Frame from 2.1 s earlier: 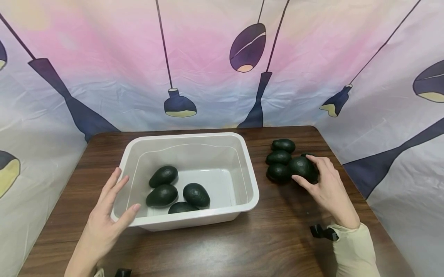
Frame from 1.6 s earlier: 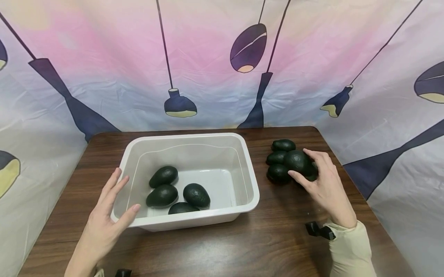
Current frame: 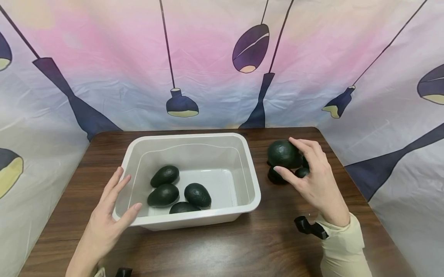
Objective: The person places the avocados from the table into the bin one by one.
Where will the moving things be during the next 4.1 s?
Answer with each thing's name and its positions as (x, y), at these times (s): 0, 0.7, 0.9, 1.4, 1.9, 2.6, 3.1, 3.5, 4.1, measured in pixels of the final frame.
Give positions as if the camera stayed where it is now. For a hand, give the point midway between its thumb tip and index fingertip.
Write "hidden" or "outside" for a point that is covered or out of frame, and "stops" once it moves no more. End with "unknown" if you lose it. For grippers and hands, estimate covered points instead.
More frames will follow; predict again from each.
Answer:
dark green avocado: (284, 155) (270, 157) (266, 158) (260, 160) (257, 163) (251, 167) (248, 169) (245, 172) (214, 202)
right hand: (278, 156) (264, 160) (261, 161) (255, 161) (252, 164) (244, 168) (240, 170) stops

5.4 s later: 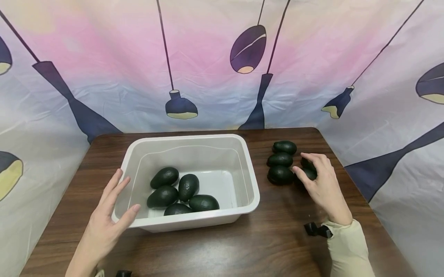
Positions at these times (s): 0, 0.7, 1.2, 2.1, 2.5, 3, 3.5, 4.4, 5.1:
dark green avocado: (305, 178) (305, 178) (307, 178) (306, 177) (306, 178) (309, 174) (308, 170) (297, 160) (289, 156)
right hand: (293, 163) (304, 168) (300, 174) (299, 177) (301, 177) (302, 172) (300, 169) (291, 164) (282, 159)

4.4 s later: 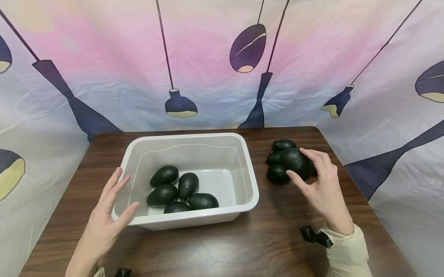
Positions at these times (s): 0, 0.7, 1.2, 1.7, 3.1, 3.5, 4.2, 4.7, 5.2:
dark green avocado: (295, 162) (287, 157) (279, 157) (268, 157) (252, 162) (248, 164) (242, 169) (220, 190) (220, 190)
right hand: (290, 163) (281, 158) (273, 157) (262, 158) (245, 163) (241, 165) (233, 169) (240, 167) (263, 157)

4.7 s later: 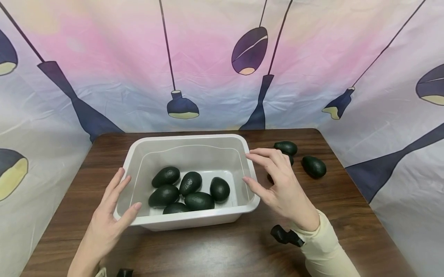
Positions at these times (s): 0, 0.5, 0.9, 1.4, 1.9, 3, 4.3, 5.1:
dark green avocado: (279, 176) (279, 176) (279, 176) (279, 176) (281, 176) (279, 175) (285, 174) (284, 166)
right hand: (240, 167) (264, 157) (279, 152) (280, 160) (278, 168) (275, 172) (279, 171) (279, 163)

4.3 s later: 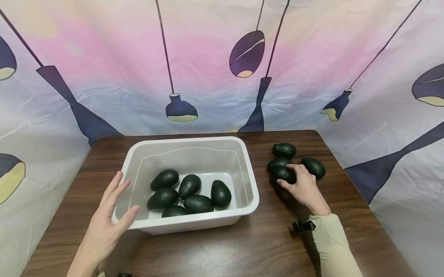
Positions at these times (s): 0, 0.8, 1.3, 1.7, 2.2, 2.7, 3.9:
dark green avocado: (283, 175) (283, 167) (282, 163) (281, 161) (280, 160) (278, 161) (263, 165)
right hand: (278, 173) (278, 164) (277, 162) (276, 161) (276, 161) (272, 162) (257, 166)

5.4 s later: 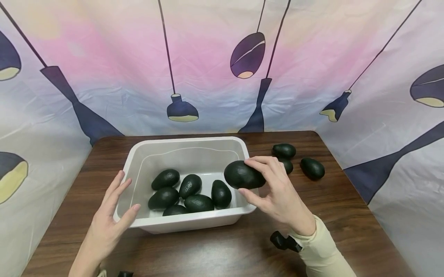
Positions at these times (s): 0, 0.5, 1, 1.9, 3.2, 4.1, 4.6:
dark green avocado: (244, 175) (226, 206) stops
dark green avocado: (284, 165) (284, 165) (284, 165) (284, 165) (282, 167) (288, 163) (288, 156)
right hand: (237, 176) (246, 171) (267, 159) (273, 162) (276, 166) (280, 162) (280, 155)

